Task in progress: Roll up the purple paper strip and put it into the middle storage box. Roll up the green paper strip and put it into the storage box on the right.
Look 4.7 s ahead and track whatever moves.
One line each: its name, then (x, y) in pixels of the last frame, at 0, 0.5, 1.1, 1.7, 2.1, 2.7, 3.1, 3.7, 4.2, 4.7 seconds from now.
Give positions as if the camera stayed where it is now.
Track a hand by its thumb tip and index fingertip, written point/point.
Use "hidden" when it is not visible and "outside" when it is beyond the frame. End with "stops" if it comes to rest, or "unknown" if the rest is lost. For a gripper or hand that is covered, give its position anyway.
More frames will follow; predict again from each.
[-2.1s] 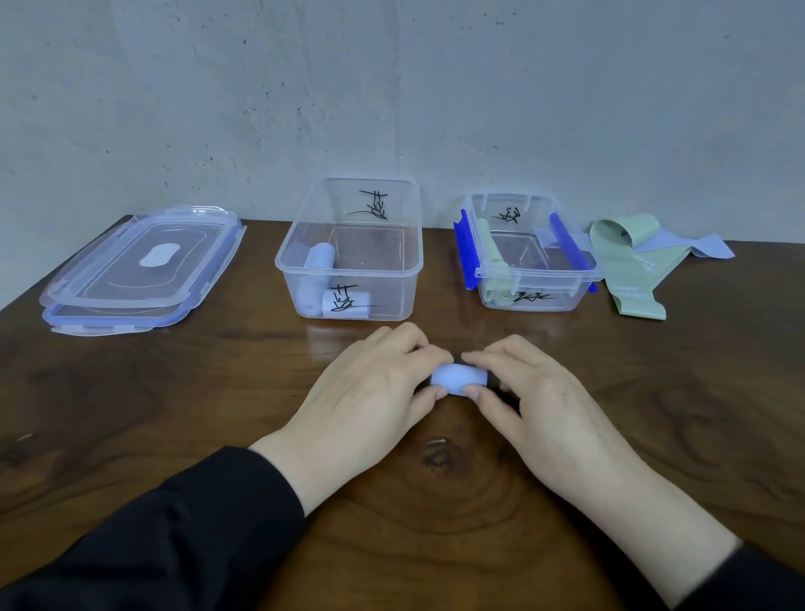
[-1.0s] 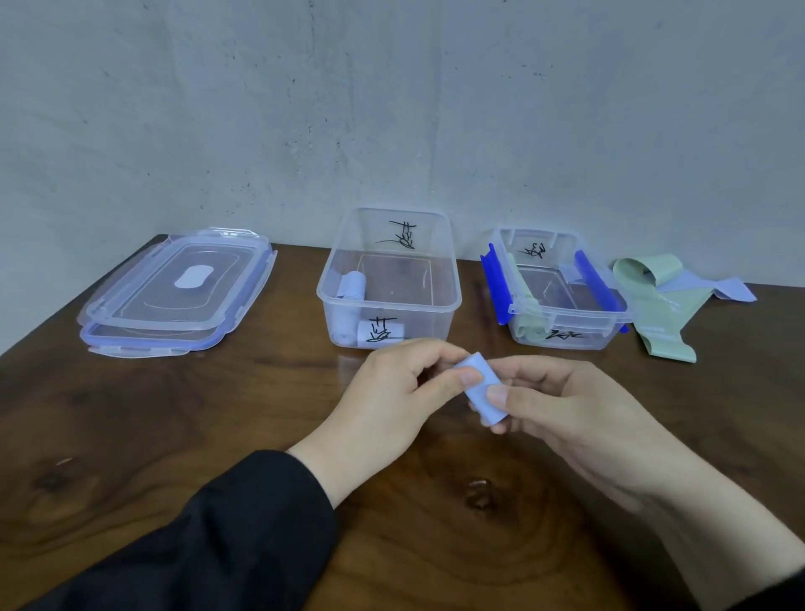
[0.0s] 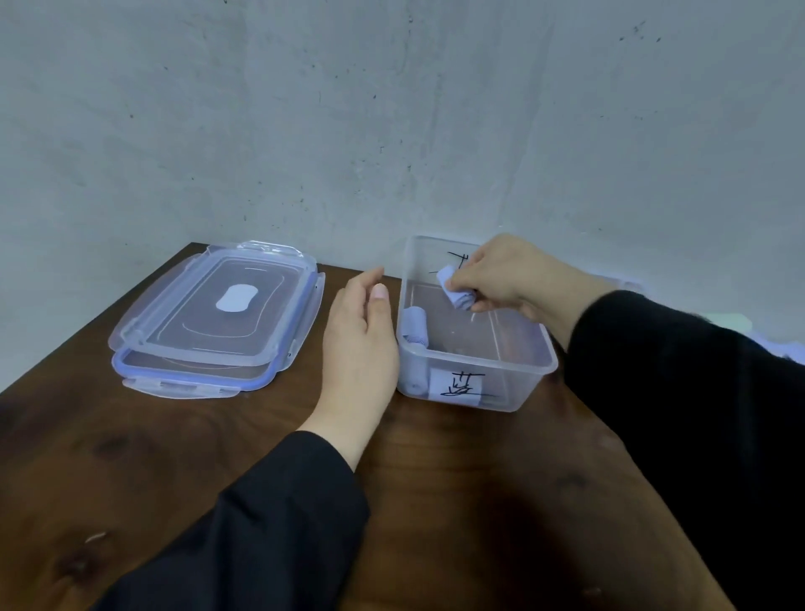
rolled purple strip: (455, 287) hidden hidden (423, 302) (425, 304) (425, 303) (426, 302) (424, 306) (420, 298) (420, 298)
left hand: (377, 288)/(383, 269) (396, 287)/(400, 262) (395, 286)/(404, 262) (396, 288)/(405, 262) (397, 287)/(405, 264) (398, 287)/(404, 264) (398, 284)/(401, 262) (402, 283)/(402, 263) (375, 271)/(392, 278) outside/(760, 521)
right hand: (455, 292)/(459, 293) (410, 298)/(419, 292) (408, 299)/(409, 283) (422, 281)/(415, 290) (419, 287)/(420, 287) (419, 287)/(421, 286) (417, 279)/(426, 289) (420, 290)/(425, 295) (499, 202)/(497, 244) (758, 455)/(748, 460)

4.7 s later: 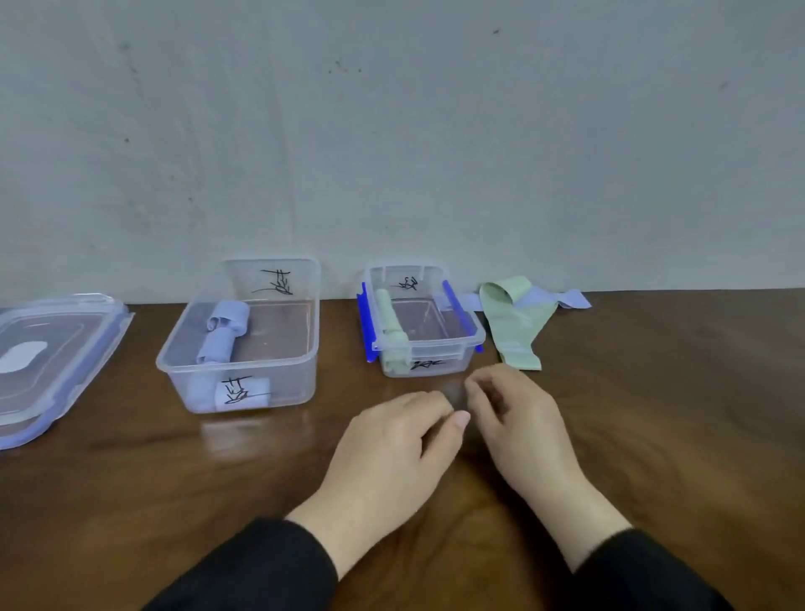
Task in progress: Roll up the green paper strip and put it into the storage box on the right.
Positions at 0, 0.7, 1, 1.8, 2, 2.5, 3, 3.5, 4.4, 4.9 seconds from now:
green strip: (508, 321) (514, 315) (525, 336) (380, 350) (369, 346) (369, 432) (343, 459) (358, 455) (355, 458) (354, 452)
left hand: (463, 409)/(444, 437) (522, 376)/(514, 403) (537, 363)/(556, 377) (351, 152)/(350, 171) (318, 132)/(326, 148) (355, 293)/(360, 262) (330, 463)/(338, 432) (332, 469)/(338, 428) (359, 569)/(350, 567) (347, 554)/(345, 564)
right hand: (471, 387)/(468, 392) (538, 343)/(539, 369) (535, 392)/(534, 411) (402, 387)/(381, 371) (387, 400)/(354, 421) (383, 471)/(389, 446) (363, 470)/(365, 413) (362, 453)/(361, 404) (379, 563)/(387, 568) (379, 547)/(374, 559)

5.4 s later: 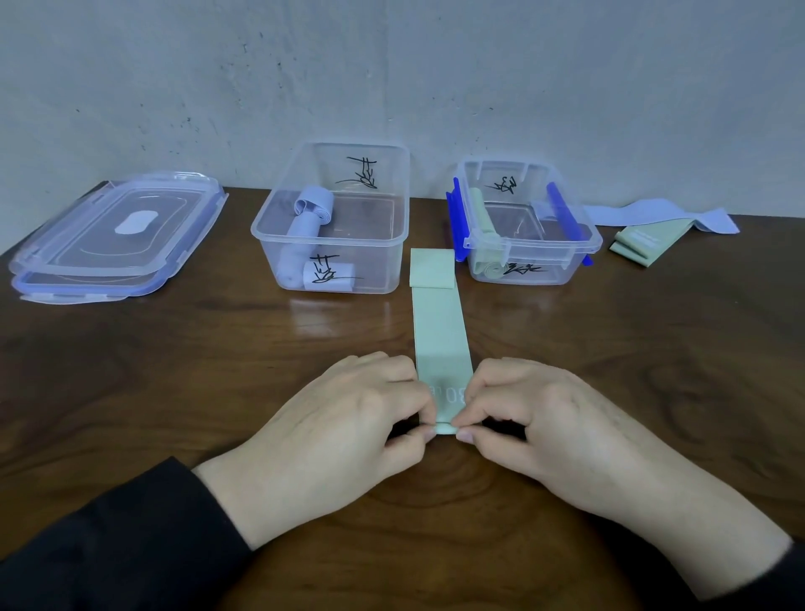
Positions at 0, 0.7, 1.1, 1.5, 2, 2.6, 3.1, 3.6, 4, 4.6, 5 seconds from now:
left hand: (438, 428)/(430, 434) (444, 429)/(435, 412) (439, 419)/(436, 412) (437, 402)/(438, 411) (436, 408)/(434, 407) (430, 413)/(431, 398) (428, 399)/(432, 391) (428, 395)/(430, 391) (426, 402)/(430, 385) stops
right hand: (458, 437)/(453, 440) (456, 427)/(447, 413) (458, 427)/(451, 423) (458, 426)/(455, 419) (462, 416)/(455, 410) (463, 414)/(449, 405) (459, 417)/(451, 403) (457, 415)/(449, 397) (456, 403)/(440, 385) (452, 409)/(444, 388) (456, 403)/(444, 391)

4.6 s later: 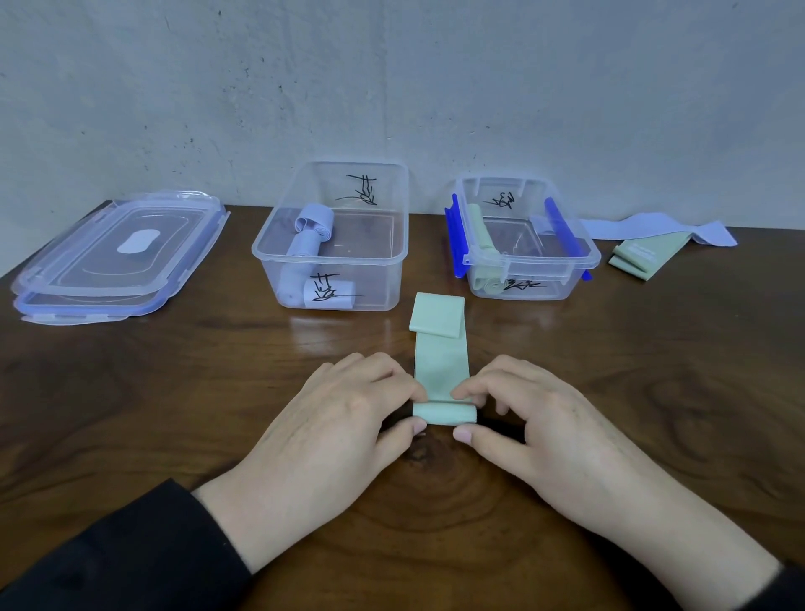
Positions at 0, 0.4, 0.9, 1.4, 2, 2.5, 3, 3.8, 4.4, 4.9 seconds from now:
green strip: (441, 365) (442, 369) (444, 371) (443, 376) (442, 378) (440, 383) (440, 367) (438, 378) stops
left hand: (424, 419)/(428, 404) (428, 420)/(430, 400) (430, 426)/(432, 401) (431, 423)/(432, 400) (427, 421)/(431, 397) (429, 423)/(433, 399) (435, 424)/(440, 358) (431, 430)/(427, 401) stops

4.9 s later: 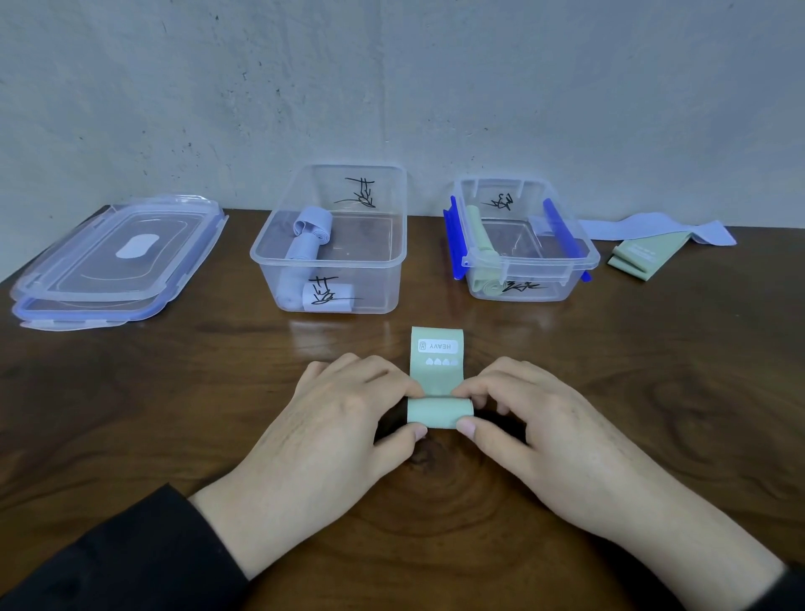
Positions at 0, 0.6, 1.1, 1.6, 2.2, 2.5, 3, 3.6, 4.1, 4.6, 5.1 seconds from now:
green strip: (438, 385) (440, 391) (442, 394) (445, 400) (443, 398) (440, 386) (459, 346) (473, 345) (564, 255) (524, 264) (527, 287)
left hand: (426, 425)/(425, 400) (427, 422)/(428, 396) (427, 422)/(428, 391) (429, 426)/(430, 392) (423, 411)/(428, 384) (425, 393)/(436, 370) (460, 359)/(467, 305) (466, 333)/(483, 281) (496, 250)/(508, 248) (511, 257)/(496, 254) (517, 256)/(498, 255)
right hand: (459, 428)/(448, 405) (455, 439)/(449, 401) (457, 435)/(451, 407) (458, 427)/(451, 402) (459, 412)/(450, 391) (460, 379)/(447, 360) (462, 370)/(458, 334) (485, 360)/(483, 324) (569, 258)/(568, 239) (535, 261)/(531, 256) (530, 274)/(517, 276)

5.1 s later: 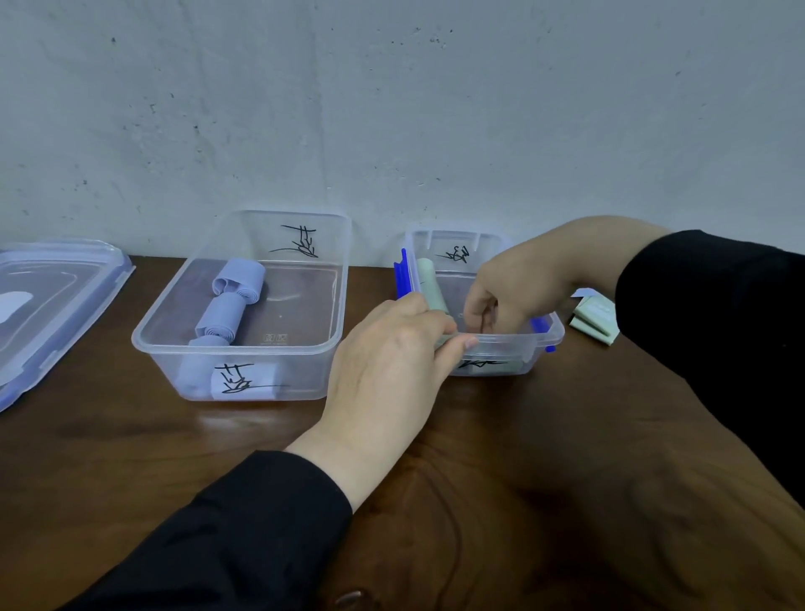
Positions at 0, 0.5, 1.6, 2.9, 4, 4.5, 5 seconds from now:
green strip: (596, 319) (596, 319) (623, 313) (604, 418) (397, 491) (381, 488) (374, 520)
left hand: (474, 335)/(453, 328) (479, 335)/(457, 314) (569, 416)/(519, 446) (579, 371)/(682, 391) (339, 278)/(380, 254) (354, 496)/(368, 444) outside
right hand: (489, 346)/(475, 348) (470, 325)/(491, 339) (623, 338)/(608, 351) (568, 464)/(584, 367) (394, 495)/(415, 435) (388, 499)/(393, 431) outside

